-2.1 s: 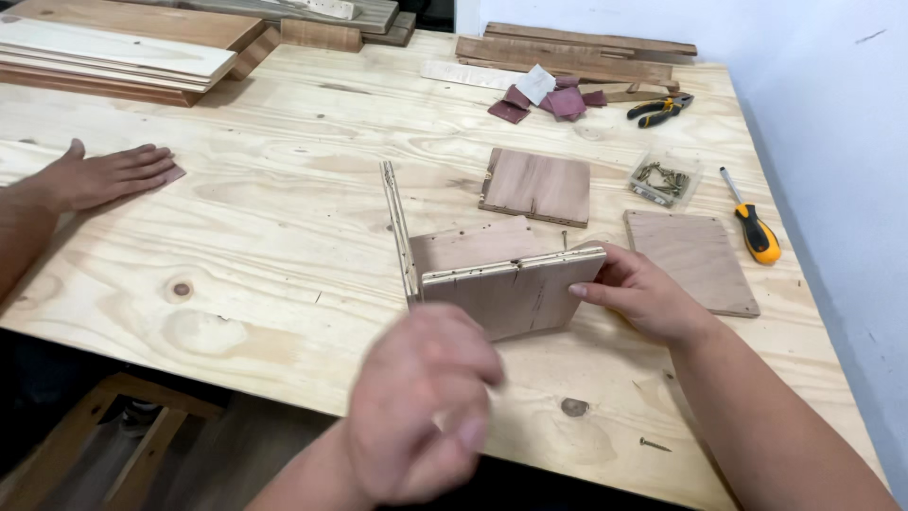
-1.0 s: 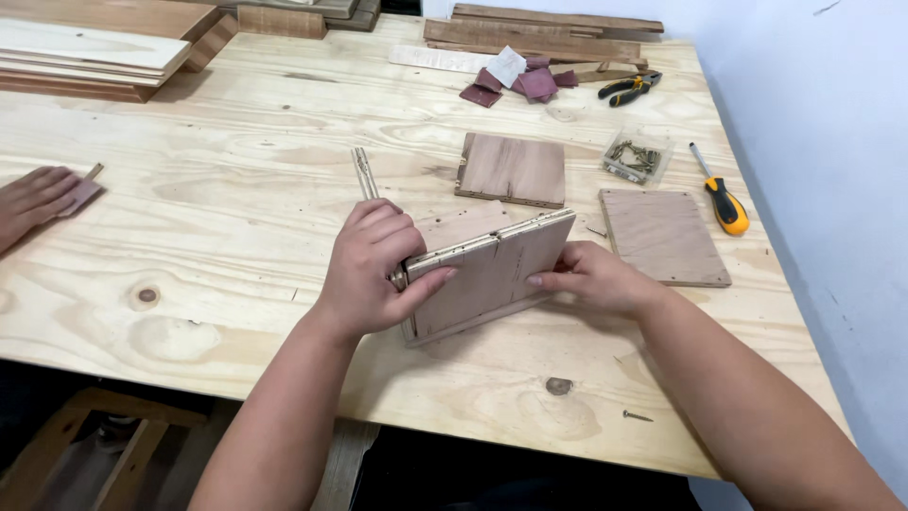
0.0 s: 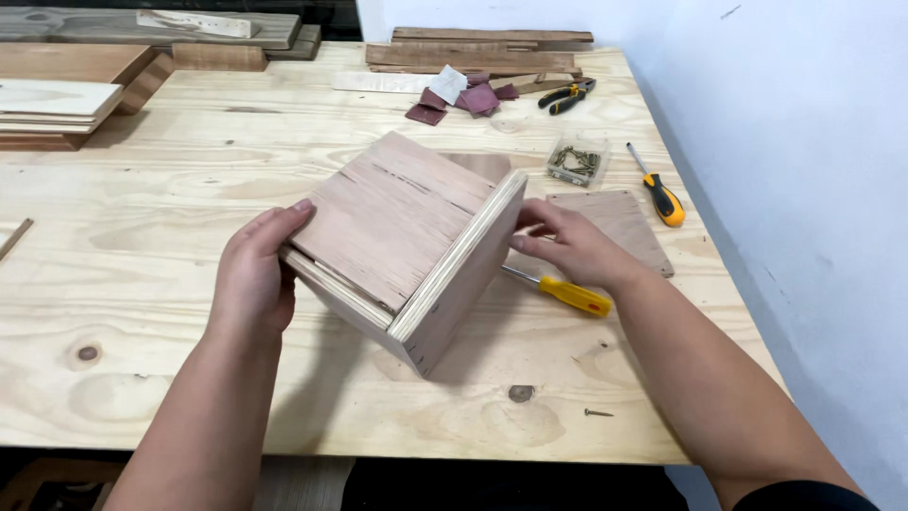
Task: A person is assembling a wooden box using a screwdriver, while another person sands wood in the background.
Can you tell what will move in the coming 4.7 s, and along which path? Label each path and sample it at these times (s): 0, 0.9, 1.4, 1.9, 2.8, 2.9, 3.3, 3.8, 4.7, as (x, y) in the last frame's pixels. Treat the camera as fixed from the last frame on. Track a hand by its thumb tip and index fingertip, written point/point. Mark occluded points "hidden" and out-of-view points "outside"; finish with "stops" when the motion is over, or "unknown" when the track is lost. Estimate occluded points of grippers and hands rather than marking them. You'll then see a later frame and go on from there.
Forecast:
yellow-handled screwdriver: (560, 291) (565, 326) (568, 323) (569, 310) (576, 305) (576, 308) (567, 323) (571, 307) (575, 302)
left hand: (302, 210)/(301, 224) (310, 224)/(316, 226) stops
right hand: (507, 244)/(501, 214) (576, 326)/(573, 348) (578, 319)/(575, 346) (578, 327)/(573, 306) (581, 318)/(587, 293) (602, 298)/(593, 297) (578, 326)/(571, 335) (566, 325)/(582, 300) (582, 304)/(586, 288)

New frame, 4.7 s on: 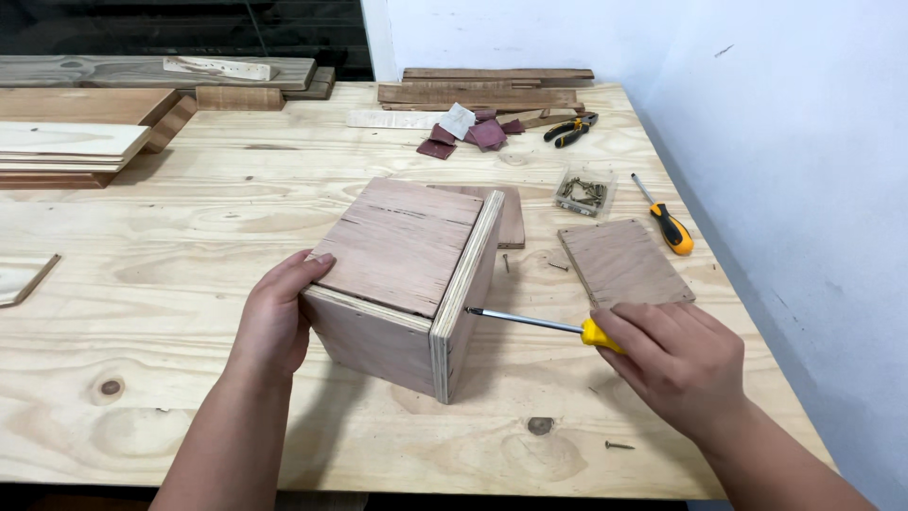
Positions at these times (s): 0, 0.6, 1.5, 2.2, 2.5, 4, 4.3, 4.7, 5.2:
L-shaped plywood box assembly: (434, 331) (433, 332) (429, 329) (435, 338) (435, 338) hidden hidden hidden (361, 374)
plywood panel with dark streaks: (397, 244) (396, 245) (384, 248) (326, 217) (357, 201) (527, 265) stops
plywood panel with chipped edge: (509, 216) (509, 216) (509, 216) (509, 216) (509, 216) (509, 216) (432, 158) (393, 134) (336, 183)
yellow-handled screwdriver: (589, 332) (585, 333) (584, 326) (588, 343) (591, 336) (549, 324) stops
left hand: (328, 259)/(332, 252) (326, 262)/(324, 250) (315, 273)/(301, 264) (261, 256)/(265, 245) (278, 299)/(261, 274) unknown
right hand: (597, 335)/(600, 318) (590, 333)/(597, 322) (582, 337)/(598, 319) (593, 355)/(597, 335) (588, 354)/(574, 318) (521, 254)/(524, 212) (479, 243)/(487, 181) (491, 211)/(493, 173) (542, 256)/(545, 232)

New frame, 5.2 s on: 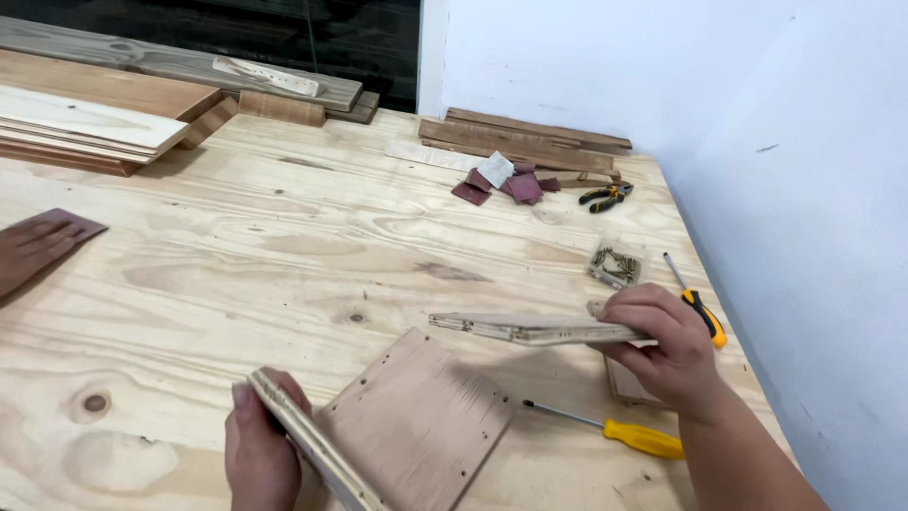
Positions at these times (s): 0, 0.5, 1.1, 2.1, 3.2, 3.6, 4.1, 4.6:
L-shaped plywood box assembly: (383, 433) (404, 458) (410, 479) (438, 495) outside (431, 488) (428, 483) (426, 436)
plywood panel with chipped edge: (539, 328) (550, 331) (495, 361) (507, 367) (494, 398) outside outside (432, 449)
left hand: (233, 381)/(303, 413) (289, 316)/(340, 379) (308, 482)/(311, 445) (258, 487)/(350, 488) (409, 404)/(426, 390) (280, 434)/(370, 455) (313, 481)/(342, 458) (364, 455)/(366, 434)
right hand: (597, 340)/(605, 316) (611, 320)/(613, 309) (537, 357)/(534, 325) (526, 368)/(528, 328) (539, 465)/(566, 469) outside outside (505, 482)/(526, 459)

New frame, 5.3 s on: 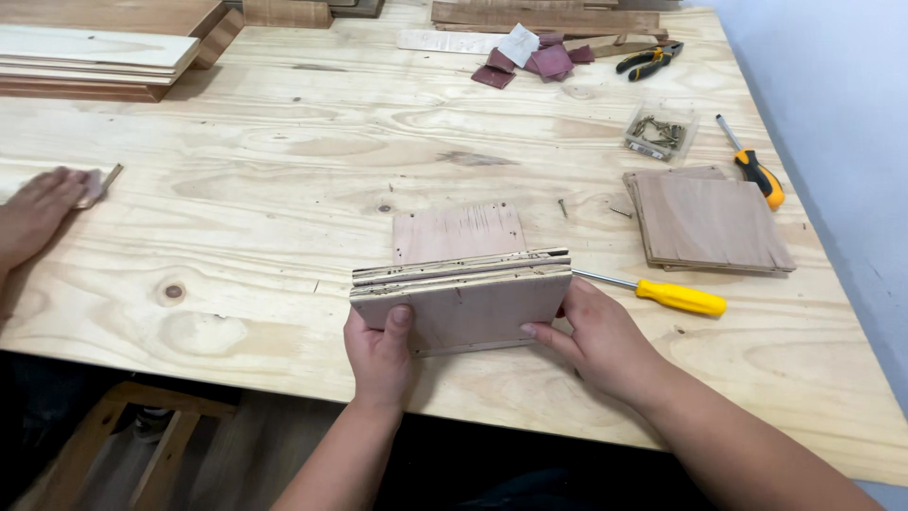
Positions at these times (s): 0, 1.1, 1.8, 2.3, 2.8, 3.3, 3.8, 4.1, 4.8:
plywood panel with chipped edge: (461, 264) (460, 262) (448, 142) (461, 181) (454, 161) (446, 161) (445, 168) (436, 154) (390, 103)
left hand: (407, 296)/(406, 294) (336, 306)/(381, 287) (369, 119)/(386, 108) (397, 167)/(392, 156) (395, 157)/(397, 132) (380, 152)/(372, 137) (391, 163)/(369, 158) (388, 157)/(372, 131) (362, 141)/(349, 124)
right hand: (521, 324)/(542, 310) (556, 300)/(534, 302) (518, 145)/(517, 145) (522, 166)/(515, 177) (521, 157)/(520, 150) (524, 148)/(517, 128) (508, 180)/(498, 144) (526, 168)/(506, 138) (483, 196)/(482, 188)

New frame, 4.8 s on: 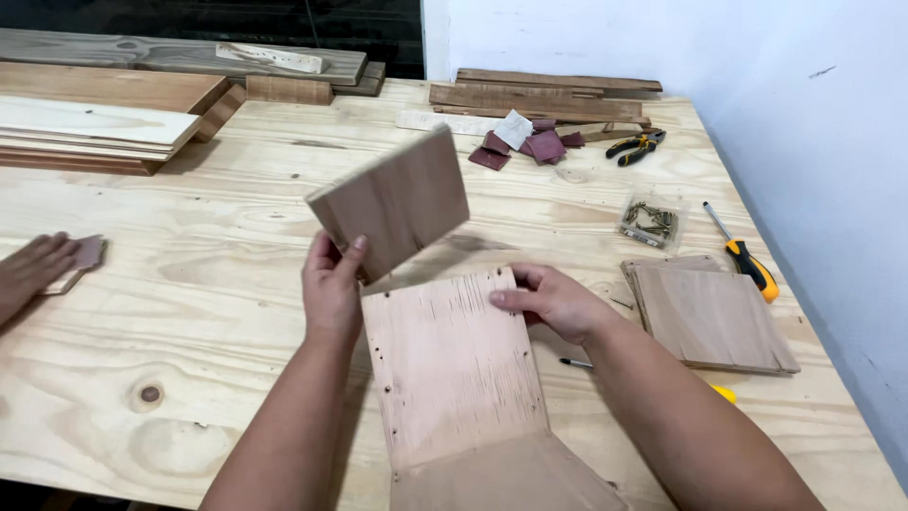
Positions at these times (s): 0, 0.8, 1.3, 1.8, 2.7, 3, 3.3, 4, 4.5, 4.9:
L-shaped plywood box assembly: (465, 412) (502, 351) (505, 331) (505, 326) (504, 358) (503, 357) (508, 377) (505, 375) (502, 368) (503, 363)
plywood panel with chipped edge: (393, 202) (252, 178) outside (499, 416) (499, 452) (519, 460) (539, 476) (530, 476) (526, 476) (524, 488)
left hand: (363, 239)/(351, 221) (226, 296)/(186, 263) outside (433, 440)/(430, 417) (430, 449)/(432, 418) (441, 466)/(440, 434) (456, 475)/(458, 439) (455, 482)/(454, 442) (449, 490)/(447, 454) (467, 483)/(449, 439)
right hand: (487, 299)/(484, 286) (605, 397)/(598, 372) (591, 349)/(589, 325) (592, 344)/(587, 321) (618, 390)/(597, 360) (664, 403)/(596, 357) (652, 404)/(604, 371) (633, 440)/(601, 378) (632, 434)/(604, 373) (612, 459)/(605, 397)

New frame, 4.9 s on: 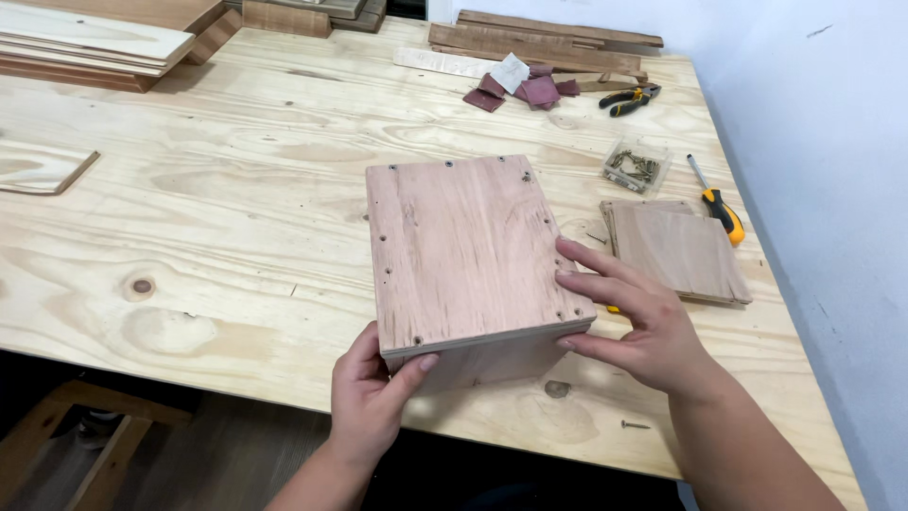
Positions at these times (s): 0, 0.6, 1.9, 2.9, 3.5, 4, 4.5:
metal screw: (634, 424) (634, 424) (630, 424) (596, 309) (584, 300) (588, 314) (588, 314)
metal screw: (596, 237) (596, 237) (596, 237) (596, 237) (596, 237) (599, 238) (581, 185)
left hand: (432, 361)/(418, 326) (387, 351)/(411, 326) (395, 373)/(415, 328) (350, 366)/(421, 332) (357, 367)/(418, 332) stops
right hand: (563, 342)/(560, 281) (563, 340)/(563, 281) (635, 426)/(640, 431) (601, 319)/(596, 316) (600, 328)/(583, 306) (612, 241)/(610, 232) (588, 197)/(595, 191)

